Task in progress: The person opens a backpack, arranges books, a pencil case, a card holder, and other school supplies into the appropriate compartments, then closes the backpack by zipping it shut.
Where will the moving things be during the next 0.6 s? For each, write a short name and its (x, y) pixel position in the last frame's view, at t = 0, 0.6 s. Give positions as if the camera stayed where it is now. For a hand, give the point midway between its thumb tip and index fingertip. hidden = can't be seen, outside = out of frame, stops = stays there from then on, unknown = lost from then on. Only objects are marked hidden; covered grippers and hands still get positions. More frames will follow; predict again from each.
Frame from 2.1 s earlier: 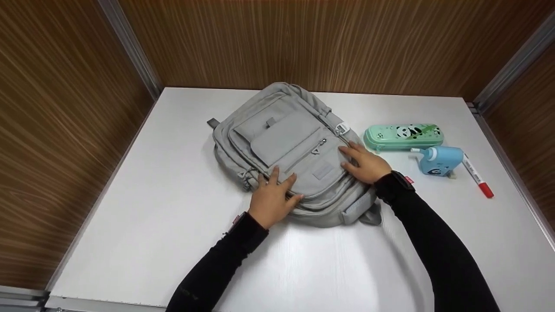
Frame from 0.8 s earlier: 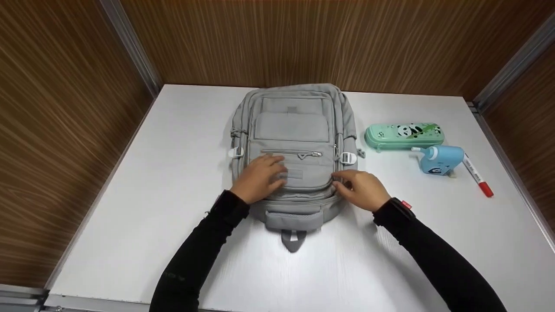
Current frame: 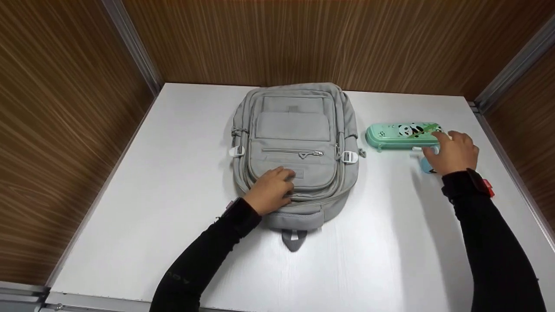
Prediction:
right hand: (433, 139) (430, 154)

